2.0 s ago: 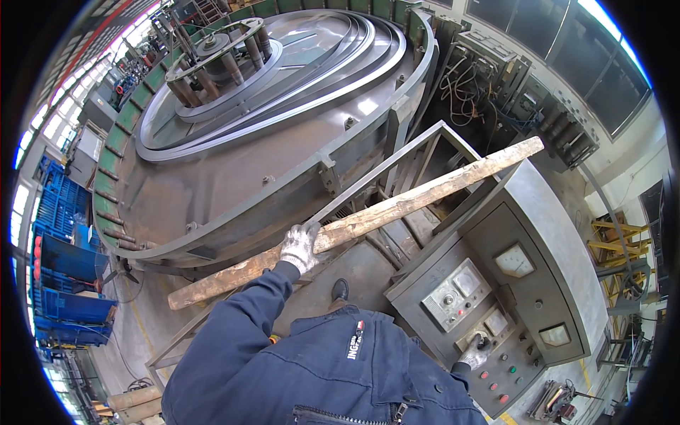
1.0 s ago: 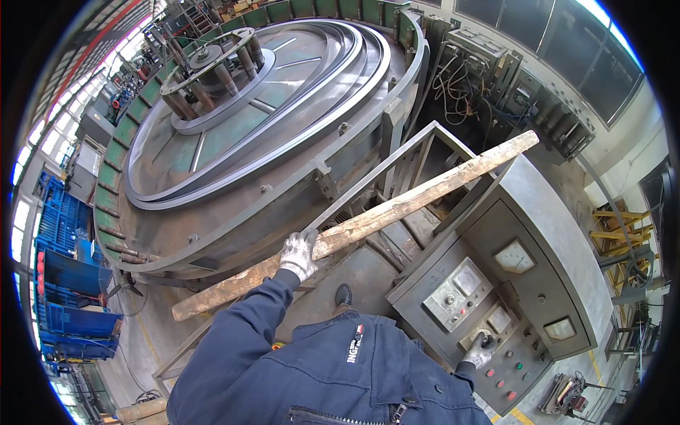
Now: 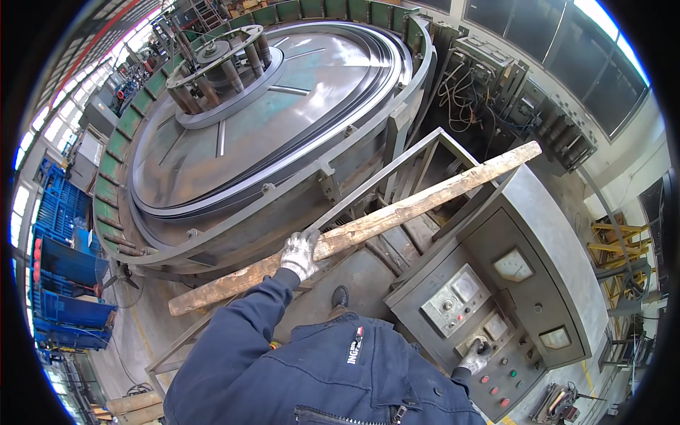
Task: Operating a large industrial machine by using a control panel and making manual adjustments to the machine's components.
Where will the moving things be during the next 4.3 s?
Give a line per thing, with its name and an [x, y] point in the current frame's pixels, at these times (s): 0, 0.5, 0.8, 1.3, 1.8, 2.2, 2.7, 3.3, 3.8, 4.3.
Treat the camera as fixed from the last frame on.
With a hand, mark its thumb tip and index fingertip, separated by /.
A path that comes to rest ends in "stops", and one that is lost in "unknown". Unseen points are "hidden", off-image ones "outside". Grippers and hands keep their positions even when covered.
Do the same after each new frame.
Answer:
left hand: [325, 263]/[316, 231] [326, 263]/[316, 231] [326, 263]/[316, 231] [325, 262]/[316, 231] [325, 262]/[316, 231] [325, 260]/[315, 229] [327, 258]/[317, 220] [337, 245]/[326, 211] [329, 256]/[319, 223] unknown

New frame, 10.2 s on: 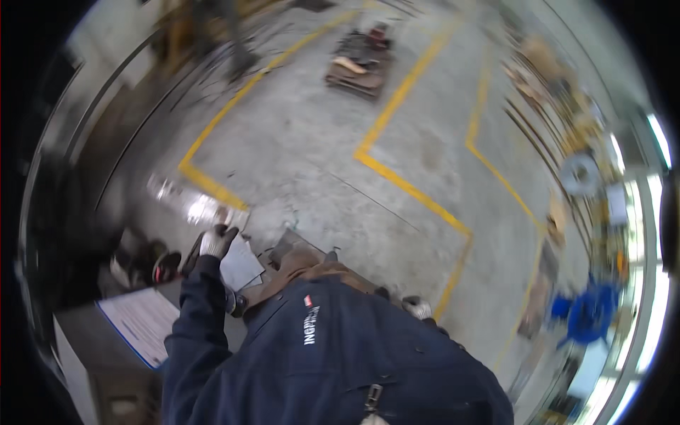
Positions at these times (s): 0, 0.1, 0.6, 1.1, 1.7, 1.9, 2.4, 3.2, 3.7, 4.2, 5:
small pneumatic valve with hoses: hidden hidden hidden hidden hidden hidden [47, 295] [54, 309] [48, 302] [47, 301] [53, 303]
left hand: [236, 231]/[225, 228] [230, 229]/[223, 232] [266, 240]/[265, 243] [161, 170]/[162, 174] [124, 225]/[125, 231] [97, 238]/[98, 243] [70, 270]/[71, 275] [63, 299]/[61, 304] [54, 305]/[50, 308] [53, 304]/[50, 307] [60, 309]/[55, 311]
right hand: [401, 301]/[403, 298] [394, 270]/[394, 269] [325, 161]/[328, 166] [229, 120]/[234, 121] [92, 182]/[92, 184] [76, 210]/[77, 212] [59, 273]/[57, 275] [60, 309]/[58, 312] stops

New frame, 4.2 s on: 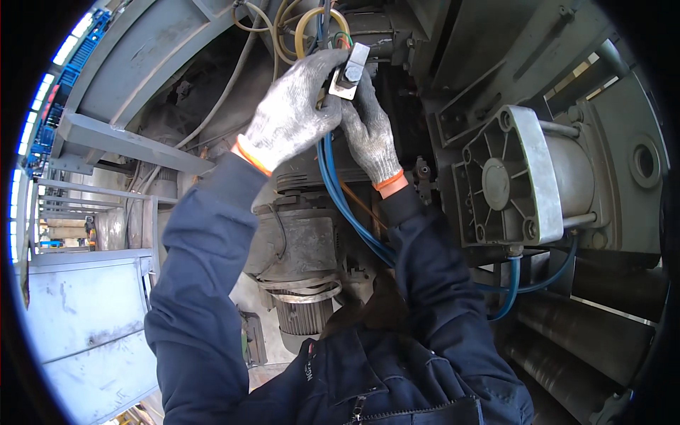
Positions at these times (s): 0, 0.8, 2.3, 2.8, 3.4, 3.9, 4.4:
small pneumatic valve with hoses: [350, 71] [363, 83] hidden hidden hidden hidden hidden
right hand: [339, 103]/[358, 66] [340, 113]/[362, 71] [630, 232]/[638, 238] [603, 258]/[620, 251] [559, 350]/[576, 340] [523, 363]/[535, 350] [583, 248]/[598, 254]

